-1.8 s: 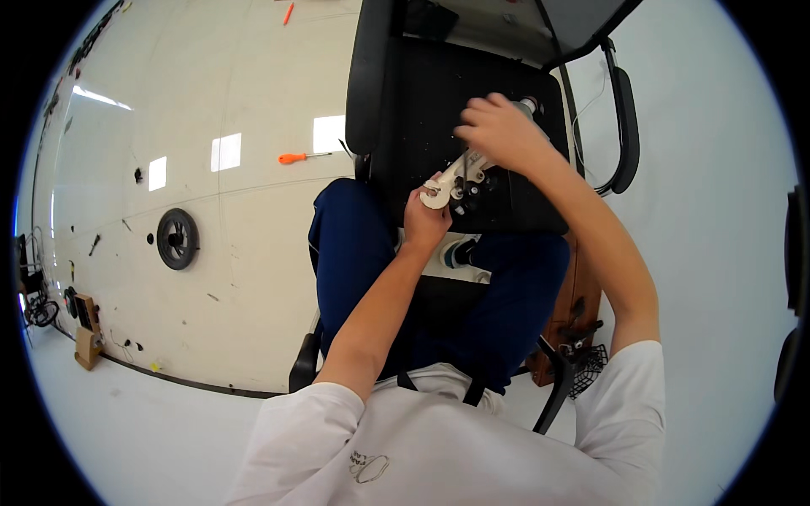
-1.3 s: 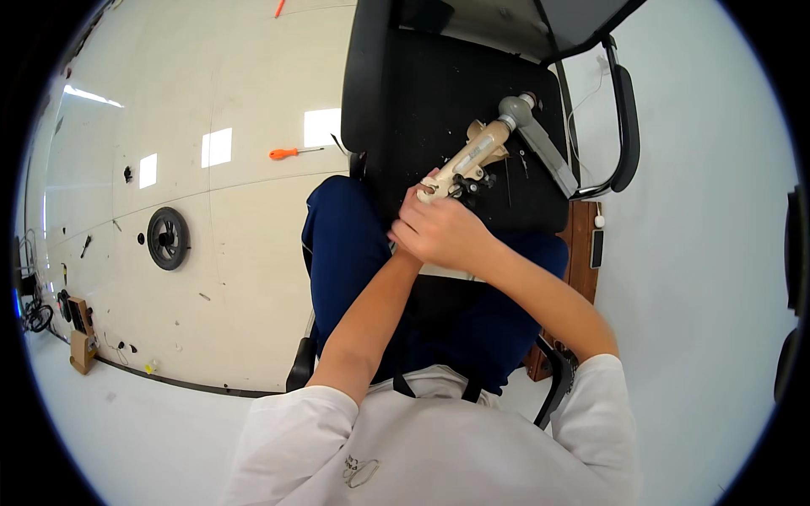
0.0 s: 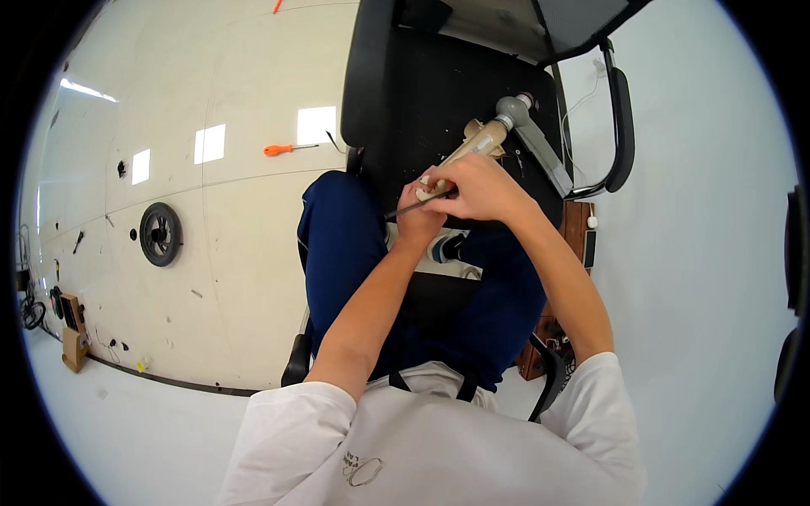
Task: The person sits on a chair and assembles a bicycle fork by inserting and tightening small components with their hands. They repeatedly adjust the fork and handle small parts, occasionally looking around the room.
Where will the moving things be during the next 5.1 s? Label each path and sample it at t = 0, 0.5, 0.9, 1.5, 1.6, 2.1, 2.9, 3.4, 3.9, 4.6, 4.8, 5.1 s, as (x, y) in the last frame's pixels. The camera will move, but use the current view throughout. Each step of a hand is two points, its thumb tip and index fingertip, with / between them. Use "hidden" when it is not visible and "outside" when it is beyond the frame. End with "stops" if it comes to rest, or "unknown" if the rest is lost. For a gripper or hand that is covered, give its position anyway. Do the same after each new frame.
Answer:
long black hex key: (418, 204) (457, 196) (487, 190) (459, 199) (462, 198) (456, 194) (447, 214) (442, 225) (458, 219) (441, 224) (437, 226) (430, 228)
left hand: (444, 200)/(445, 181) (439, 203)/(443, 177) (445, 202)/(442, 186) (439, 179)/(446, 179) (441, 175)/(450, 177) (444, 169)/(449, 173) (436, 176)/(431, 184) (447, 200)/(439, 207) (455, 207)/(444, 217) (440, 180)/(436, 187) (436, 176)/(438, 183) (428, 168)/(432, 178)
right hand: (432, 202)/(438, 187) (491, 179)/(506, 165) (502, 204)/(511, 208) (461, 241)/(477, 237) (465, 240)/(480, 237) (449, 246)/(451, 222) (431, 243)/(434, 219) (458, 196)/(459, 201) (466, 204)/(465, 209) (474, 212)/(465, 222) (463, 201)/(454, 209) (453, 198)/(442, 206)

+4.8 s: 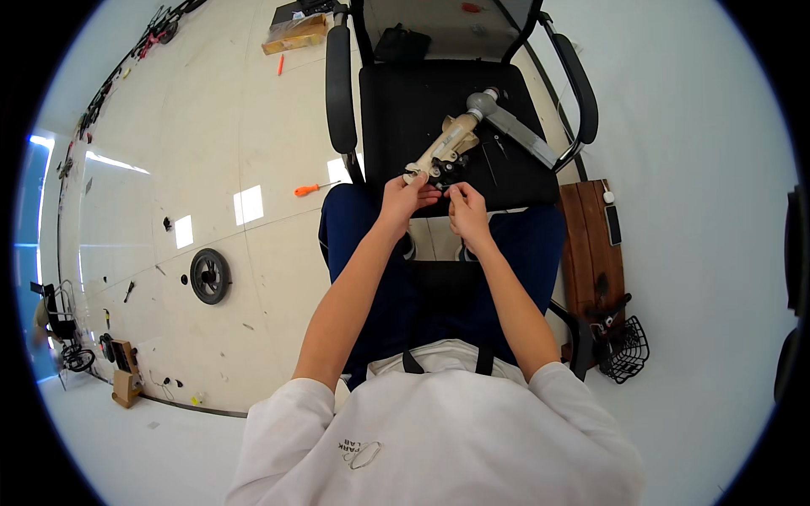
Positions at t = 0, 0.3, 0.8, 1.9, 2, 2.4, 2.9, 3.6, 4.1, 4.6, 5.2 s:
long black hex key: (444, 221) (439, 225) (433, 222) (432, 218) (441, 223) (459, 162) (453, 162) (458, 158) hidden hidden hidden
left hand: (424, 172)/(430, 179) (415, 167)/(423, 175) (414, 166)/(422, 174) (422, 170)/(426, 178) (423, 171)/(428, 179) (422, 171)/(428, 177) (424, 172)/(431, 180) (423, 170)/(430, 180) (426, 176)/(432, 185) (418, 177)/(424, 185) (420, 149)/(435, 162)
right hand: (452, 187)/(446, 196) (443, 187)/(435, 195) (446, 186)/(437, 194) (445, 190)/(441, 196) (449, 192)/(446, 202) (460, 162)/(461, 162) (457, 168)/(458, 162) (463, 154)/(462, 147) (470, 164)/(463, 155) (458, 165)/(459, 158) (449, 160)/(455, 156)

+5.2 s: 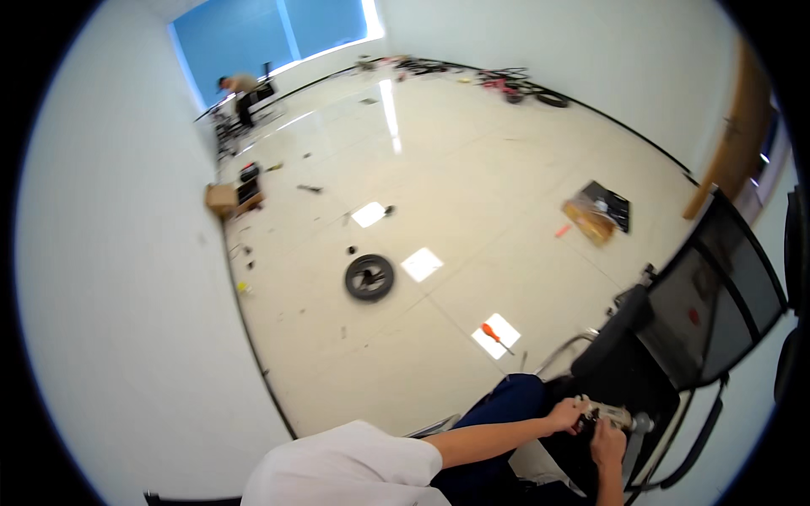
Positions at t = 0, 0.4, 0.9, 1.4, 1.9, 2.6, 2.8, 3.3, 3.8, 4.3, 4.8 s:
long black hex key: hidden hidden hidden hidden hidden (592, 419) (591, 416) (608, 420) (623, 423) (583, 382) (601, 430)
left hand: (589, 397)/(584, 412) (583, 412)/(579, 420) (574, 427)/(590, 399) (584, 426)/(590, 396) (580, 430)/(595, 395) (579, 430)/(595, 397) (580, 429)/(593, 396) (583, 427)/(592, 395) (582, 429)/(592, 397) (581, 429)/(591, 402) (584, 426)/(595, 395)
right hand: (598, 423)/(602, 423) (611, 431)/(614, 423) (602, 420)/(601, 419) (601, 419)/(600, 415) (603, 421)/(605, 417) (593, 423)/(598, 422) (593, 421)/(598, 420) (593, 419)/(599, 418) (637, 431)/(635, 434) (588, 386)/(588, 384) (558, 455)/(564, 455)

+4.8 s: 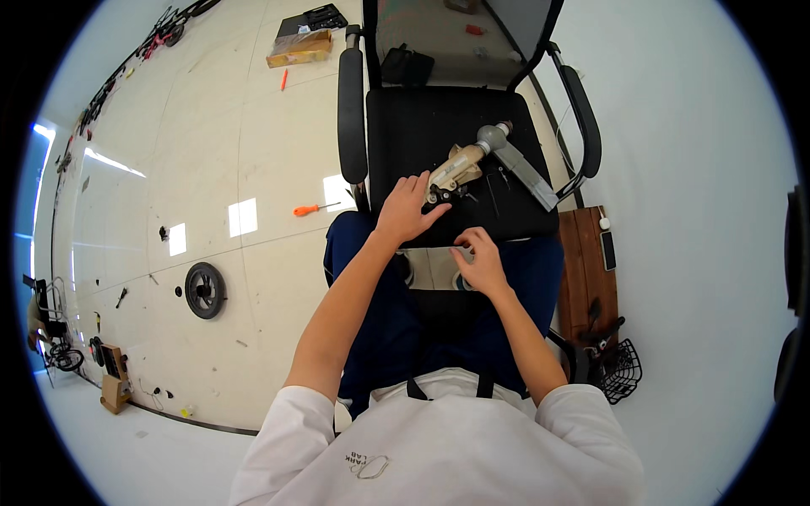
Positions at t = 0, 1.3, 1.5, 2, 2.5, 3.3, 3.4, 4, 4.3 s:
long black hex key: (467, 194) (478, 182) (476, 180) hidden hidden (467, 178) (468, 177) (465, 161) (459, 154)
left hand: (446, 206)/(425, 172) (448, 188)/(454, 182) (442, 186)/(453, 182) (445, 185)/(448, 184) (453, 187)/(448, 181) (454, 187)/(452, 179) (454, 186)/(451, 178) (449, 182)/(448, 174) (449, 181)/(445, 173)
right hand: (454, 249)/(460, 243) (492, 173)/(492, 172) (487, 173)/(487, 173) (471, 184)/(473, 181) (460, 181)/(465, 182) (462, 176)/(463, 173) (462, 176)/(463, 172) (458, 174)/(461, 167) (456, 170)/(459, 166)

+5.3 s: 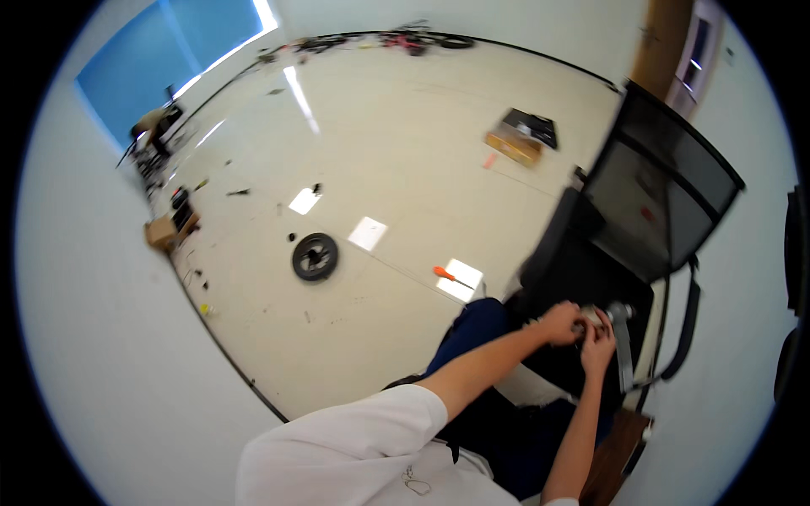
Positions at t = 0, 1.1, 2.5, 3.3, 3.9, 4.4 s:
long black hex key: hidden (588, 353) (565, 364) stops
left hand: (579, 331)/(582, 326) (556, 337)/(563, 326) (565, 349)/(565, 352) (565, 353)/(567, 356) (567, 358)/(561, 359) (565, 356)/(567, 355)
right hand: (588, 323)/(592, 313) (596, 360)/(603, 345) (570, 377)/(575, 373) (564, 382)/(567, 378) (565, 386)/(571, 377) (573, 382)/(574, 379)

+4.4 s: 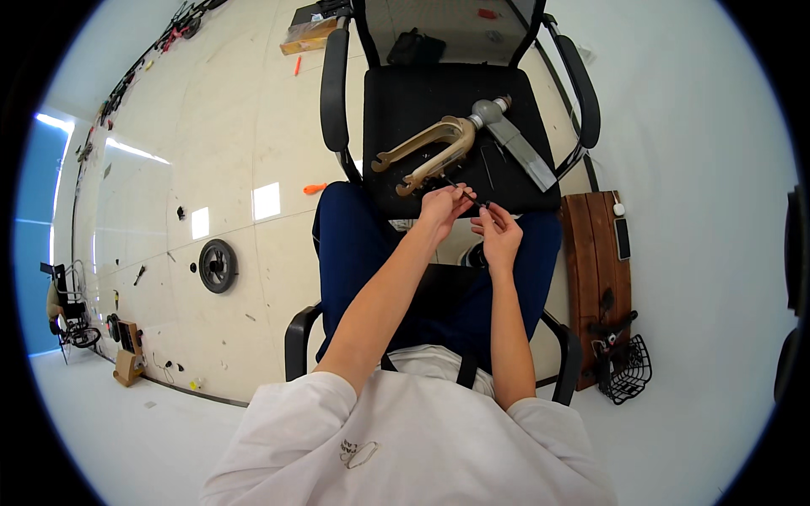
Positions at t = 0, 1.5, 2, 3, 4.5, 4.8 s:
right hand: (485, 208)/(486, 204) (471, 214)/(481, 210) (481, 212)/(475, 206) (470, 211)/(471, 213) stops

